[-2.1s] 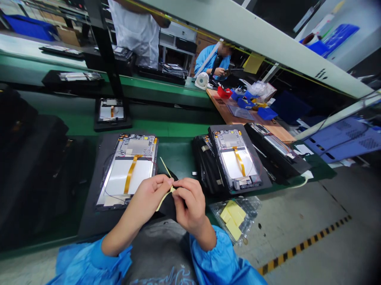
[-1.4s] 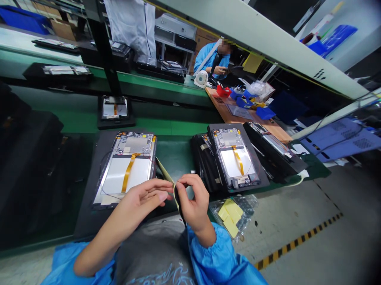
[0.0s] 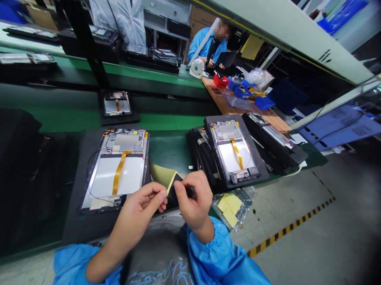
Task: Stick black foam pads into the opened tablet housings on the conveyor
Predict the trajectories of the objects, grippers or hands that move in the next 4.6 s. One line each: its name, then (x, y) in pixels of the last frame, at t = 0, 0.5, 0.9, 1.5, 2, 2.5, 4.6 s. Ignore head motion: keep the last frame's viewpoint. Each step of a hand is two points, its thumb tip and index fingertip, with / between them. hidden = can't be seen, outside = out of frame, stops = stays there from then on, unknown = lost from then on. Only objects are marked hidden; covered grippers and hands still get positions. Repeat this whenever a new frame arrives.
yellow backing sheet with black strips: (167, 181) (168, 182) (167, 183) (166, 180) (166, 180) (165, 181) (151, 216)
long black adhesive strip: hidden hidden hidden (174, 197) (175, 202) (178, 207) (161, 202)
left hand: (169, 192)/(166, 201) (169, 196)/(169, 206) (167, 195)/(170, 205) (169, 196)/(170, 204) (170, 197)/(171, 206) (167, 195)/(167, 207) (190, 193)/(188, 184)
right hand: (177, 181)/(177, 187) (173, 197)/(170, 203) (170, 197)/(170, 204) (173, 198)/(171, 204) (174, 199)/(172, 204) (175, 198)/(176, 201) (142, 202)/(133, 189)

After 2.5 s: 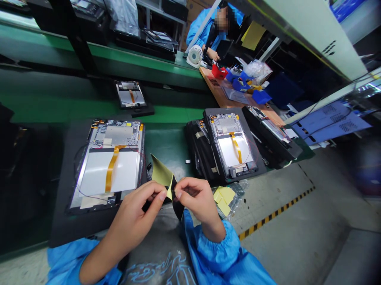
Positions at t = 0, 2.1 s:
yellow backing sheet with black strips: (163, 177) (150, 218)
long black adhesive strip: (177, 203) (159, 196)
left hand: (166, 191)/(166, 203) (189, 187)/(186, 178)
right hand: (174, 194)/(176, 197) (140, 204)/(128, 189)

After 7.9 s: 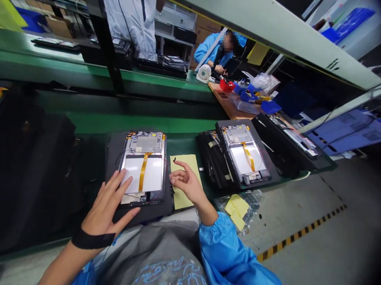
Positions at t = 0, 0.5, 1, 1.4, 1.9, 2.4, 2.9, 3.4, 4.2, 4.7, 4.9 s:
long black adhesive strip: (92, 240) (96, 249) (93, 259) (131, 254) (111, 239) (83, 232) (86, 240) (105, 246) (116, 237) (92, 232) (95, 259)
small black foam pad: (174, 159) (176, 148) (189, 154) (177, 161) (192, 165) (176, 173) (180, 174) (173, 183) (164, 203) (167, 204) (172, 190)
small black wired speaker: hidden (169, 165) (197, 181) (166, 200) (170, 193) (155, 198) stops
left hand: (132, 202)/(129, 178) (128, 203)/(114, 181) (127, 209)/(117, 185) (164, 206)/(158, 210) (148, 201)/(160, 197) (128, 205)/(148, 201) (135, 203)/(145, 196) (147, 205)/(154, 196) (156, 199)/(161, 202) (133, 190)/(137, 191) (135, 202)/(139, 191)
right hand: (171, 182)/(175, 164) (168, 165)/(175, 150) (190, 176)/(189, 161) (167, 189)/(179, 167) (172, 193)/(190, 170) (160, 199)/(175, 179) (159, 200)/(178, 177) (174, 200)/(176, 191) (163, 210)/(168, 210) (167, 200)/(170, 207) (176, 197)/(177, 196)

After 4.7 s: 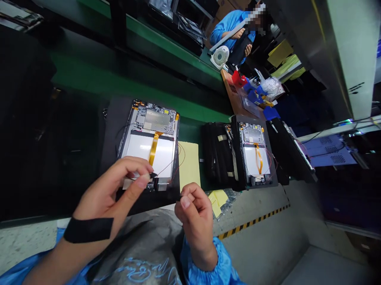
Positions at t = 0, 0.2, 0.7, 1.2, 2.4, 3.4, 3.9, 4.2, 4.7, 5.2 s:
long black adhesive strip: (89, 230) (90, 261) (112, 250) (113, 239) (103, 243) (89, 239) (90, 238) (101, 233) (90, 233) (89, 225)
small black foam pad: (180, 197) (185, 182) (171, 181) (176, 180) (166, 182) (164, 183) (163, 183) (167, 183) stops
left hand: (144, 177)/(147, 179) (141, 190)/(146, 178) (150, 192)/(160, 182) (150, 184)/(156, 174) (148, 189)/(157, 181) (148, 192)/(158, 185) (147, 193)/(158, 186) (152, 194)/(165, 185) (145, 194)/(162, 184) (144, 194)/(158, 186)
right hand: (183, 195)/(181, 201) (191, 191)/(188, 188) (182, 193)/(174, 186) (184, 193)/(179, 184) (169, 182)/(169, 189) (168, 180)/(170, 187) (165, 178)/(172, 188) (165, 179)/(172, 187) (175, 189)/(168, 185) (165, 207)/(174, 179)

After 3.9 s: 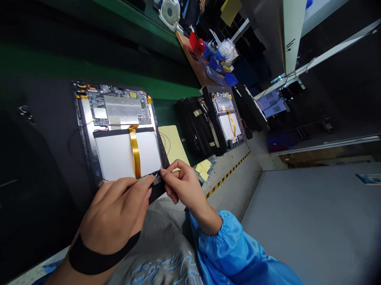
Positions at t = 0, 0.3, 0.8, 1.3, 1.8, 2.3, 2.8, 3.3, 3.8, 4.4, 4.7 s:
long black adhesive strip: (101, 260) (112, 250) (98, 256) (92, 251) (90, 242) (90, 240) (101, 263) (115, 267) (120, 266) (115, 266) (113, 267)
left hand: (145, 190)/(154, 179) (150, 189)/(161, 176) (142, 191)/(157, 176) (141, 192)/(153, 179) (146, 188)/(154, 179) (147, 187)/(156, 178) (138, 191)/(149, 184) (143, 188)/(152, 181) (139, 190)/(149, 183) stops
right hand: (159, 169)/(168, 175) (159, 170)/(167, 174) (172, 175)/(162, 174) (168, 194)/(167, 166) (160, 203)/(160, 169) (163, 198)/(162, 173) (168, 198)/(162, 173) (164, 174)/(155, 176) (164, 175)/(155, 178) (166, 172)/(158, 179) (164, 174)/(153, 178)

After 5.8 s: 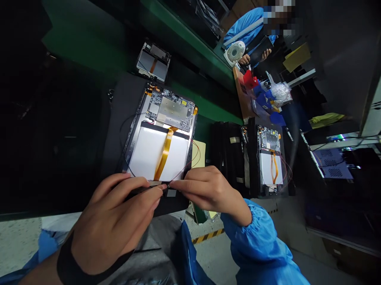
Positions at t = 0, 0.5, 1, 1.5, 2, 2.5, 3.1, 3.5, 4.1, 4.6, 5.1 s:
long black adhesive strip: (86, 277) (88, 279) (88, 279) (88, 276) (88, 275) (88, 276) (107, 273) outside (88, 272) (94, 271) (106, 266)
left hand: (151, 193)/(162, 189) (152, 195)/(163, 190) (151, 195)/(162, 191) (150, 195)/(162, 190) (150, 193)/(162, 190) (151, 195)/(163, 190) (158, 195)/(170, 191) (157, 203)/(165, 196) (152, 203)/(163, 199) (156, 205)/(172, 195) (161, 205)/(175, 197)
right hand: (182, 189)/(171, 186) (176, 184)/(173, 185) (184, 190)/(171, 185) (174, 184)/(173, 185) (179, 190)/(172, 186) (172, 185)/(173, 184) (180, 184)/(175, 183) (176, 184)/(174, 183) (173, 184)/(167, 181) (200, 178)/(189, 170) (189, 187)/(186, 182)

